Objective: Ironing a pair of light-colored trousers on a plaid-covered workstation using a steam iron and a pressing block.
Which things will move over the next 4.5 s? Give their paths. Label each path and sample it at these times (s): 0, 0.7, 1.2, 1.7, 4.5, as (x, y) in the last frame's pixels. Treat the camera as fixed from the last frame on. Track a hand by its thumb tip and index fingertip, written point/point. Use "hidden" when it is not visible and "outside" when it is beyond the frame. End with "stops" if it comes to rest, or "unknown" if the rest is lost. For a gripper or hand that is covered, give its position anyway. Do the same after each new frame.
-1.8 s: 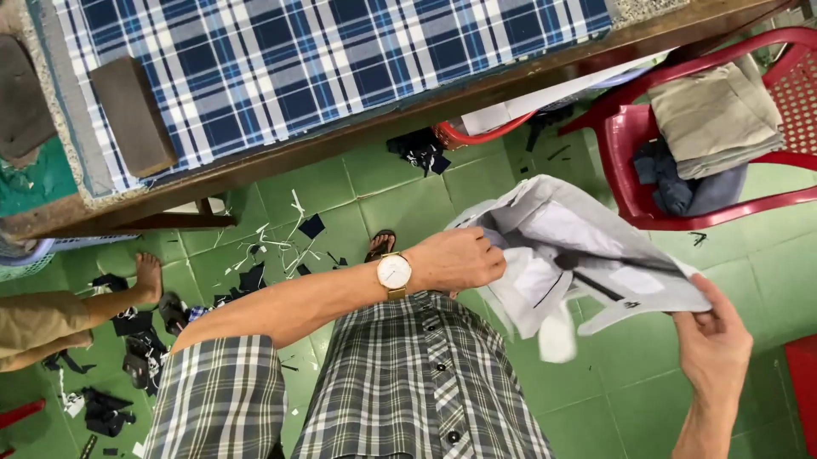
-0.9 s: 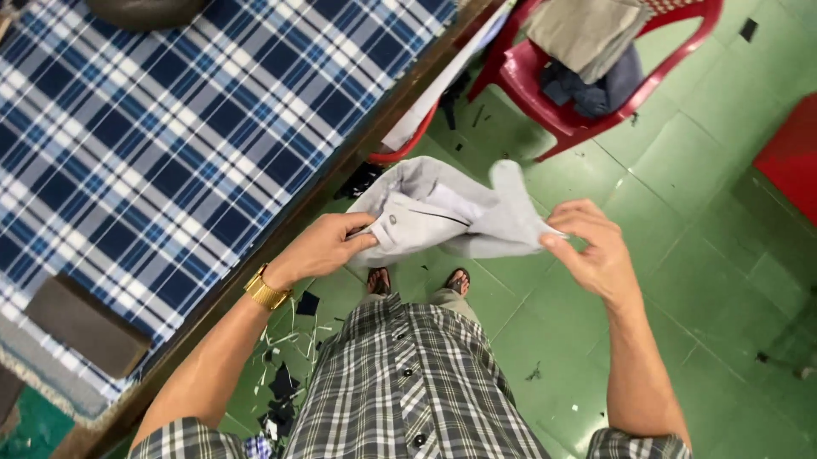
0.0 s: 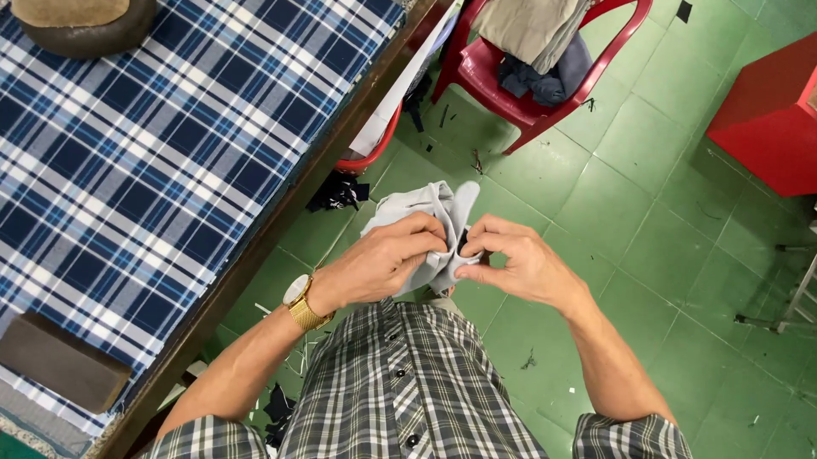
light gray trousers: (425, 229) (412, 213) (406, 226) (388, 191) (90, 134)
left hand: (432, 250)/(449, 255) (413, 265)/(432, 232) (383, 232)/(393, 211) (297, 189)/(307, 171) outside
right hand: (460, 271)/(461, 260) (437, 250)/(425, 245) (430, 269)/(431, 242) (489, 188)/(497, 169) outside

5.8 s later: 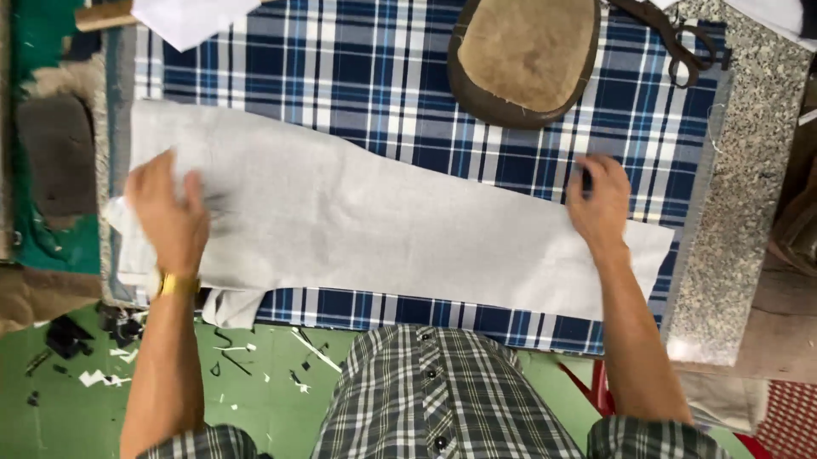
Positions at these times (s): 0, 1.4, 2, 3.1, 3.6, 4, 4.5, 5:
steam iron: outside outside outside outside (774, 257) (699, 274) (606, 296) (402, 276)
left hand: (189, 172)/(175, 153) (423, 281)/(425, 237) (474, 284)/(474, 236) (501, 227)/(489, 184) (585, 269)/(589, 227) (455, 287)/(442, 251) (384, 254)/(378, 218) (327, 226)/(358, 211)
right hand: (576, 172)/(578, 159) (653, 271)/(710, 271) (630, 258)/(688, 243) outside unknown

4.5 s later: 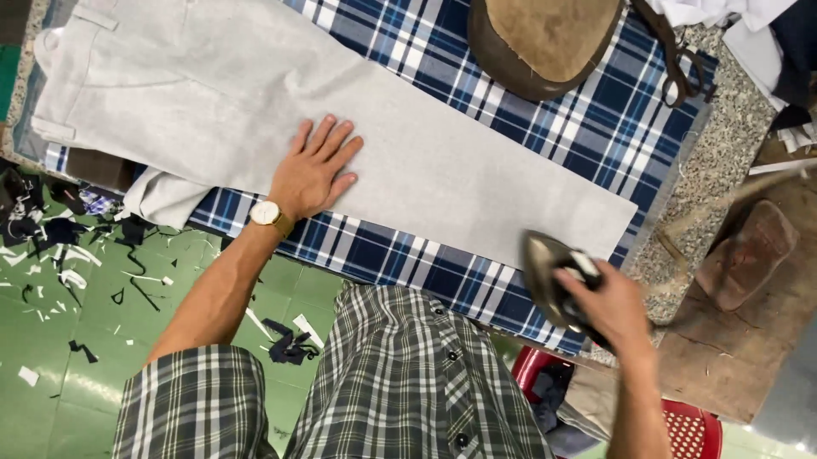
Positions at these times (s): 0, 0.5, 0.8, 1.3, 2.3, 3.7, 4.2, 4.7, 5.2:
steam iron: (562, 280) (372, 205) (401, 225) (577, 291) (513, 262) (525, 255) (561, 274) (475, 232) (574, 287)
dark rectangular pressing block: (100, 167) (100, 167) (100, 167) (100, 167) (100, 167) (255, 148) (389, 208) (346, 198) (418, 224)
left hand: (360, 179)/(365, 139) (310, 122)/(346, 122) (347, 105)/(356, 102) (510, 73)/(491, 90) (36, 162)/(2, 148) (259, 197)/(215, 149) (352, 225)/(367, 175) (311, 219)/(326, 164) (388, 241)/(409, 196)
right hand: (552, 278)/(573, 275) (303, 236)/(333, 218) (334, 237)/(362, 232) (548, 279)/(563, 288) (494, 261)/(513, 265) (495, 251)/(513, 258) (531, 270)/(550, 281) (413, 221)/(445, 215) (554, 272)/(573, 270)

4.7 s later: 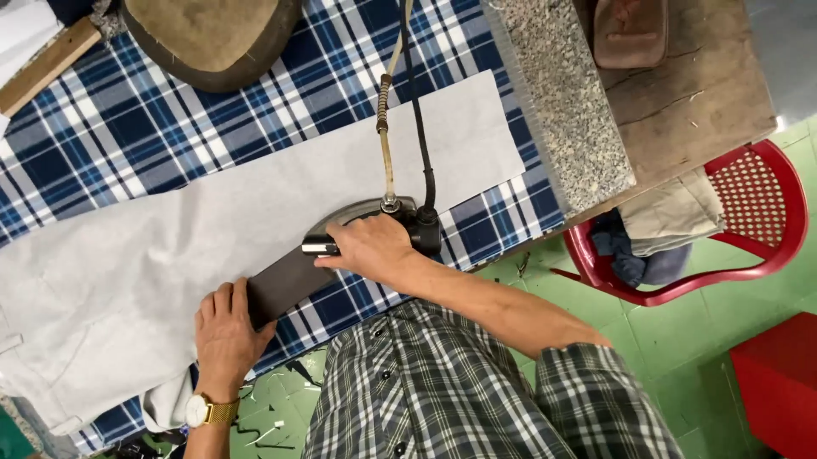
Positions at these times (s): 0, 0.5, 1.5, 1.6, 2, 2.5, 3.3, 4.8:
steam iron: (373, 229) (491, 190) (317, 210) (287, 217) (275, 192) (251, 188) (390, 135) (161, 213)
dark rectangular pressing block: (288, 283) (348, 253) (316, 274) (316, 274) (316, 274) (316, 274) (329, 264) (302, 280)
left hand: (274, 325)/(242, 281) (335, 289)/(316, 245) (143, 221)/(112, 201) (155, 210)/(126, 192) (134, 201)/(123, 204) (196, 215)/(164, 193) (298, 264)/(282, 252) (251, 305)/(241, 298)
right hand: (320, 269)/(344, 238) (461, 197)/(484, 174) (279, 237)/(300, 204) (252, 246)/(272, 211) (234, 205)/(265, 177) (195, 208)/(229, 180) (327, 143)/(364, 148) (107, 236)/(145, 207)

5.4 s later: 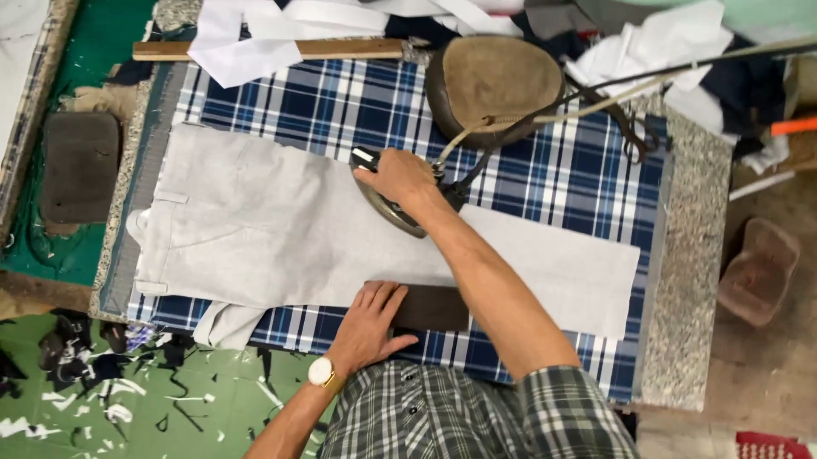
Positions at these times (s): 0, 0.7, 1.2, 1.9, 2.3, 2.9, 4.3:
steam iron: (398, 194) (603, 275) (533, 270) (532, 268) (655, 278) (541, 276) (624, 349)
dark rectangular pressing block: (421, 307) (440, 202) (395, 182) (396, 184) (394, 186) (393, 183) (440, 234)
left hand: (415, 333)/(403, 287) (412, 227)/(425, 176) (365, 202)/(375, 153) (373, 203)/(377, 159) (374, 204)/(376, 161) (365, 203)/(370, 162) (416, 260)/(421, 215)
right hand: (356, 172)/(386, 181) (584, 246)/(606, 270) (486, 270)/(508, 275) (499, 232)/(507, 254) (660, 237)/(676, 274) (506, 274)/(513, 260) (609, 339)/(631, 352)

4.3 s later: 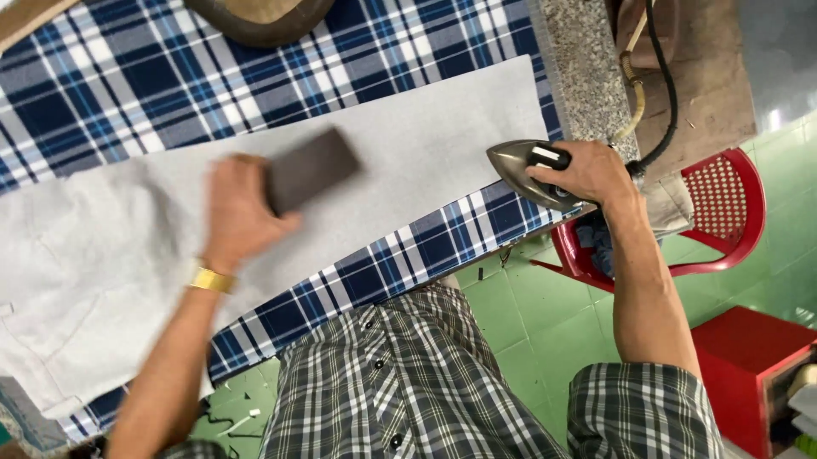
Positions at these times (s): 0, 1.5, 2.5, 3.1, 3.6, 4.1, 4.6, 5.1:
steam iron: (546, 175) (372, 170) (605, 80) (693, 15) (677, 15) (673, 17) stops
dark rectangular pressing block: (310, 172) (302, 283) (463, 133) (532, 92) (525, 86) stops
left hand: (302, 216)/(272, 166) (293, 324)/(268, 272) (496, 145)/(449, 117) (565, 101)/(523, 70) (556, 103)/(519, 71) stops
right hand: (528, 174)/(554, 173) (310, 177)/(329, 181) (576, 65)/(588, 70) outside outside outside stops

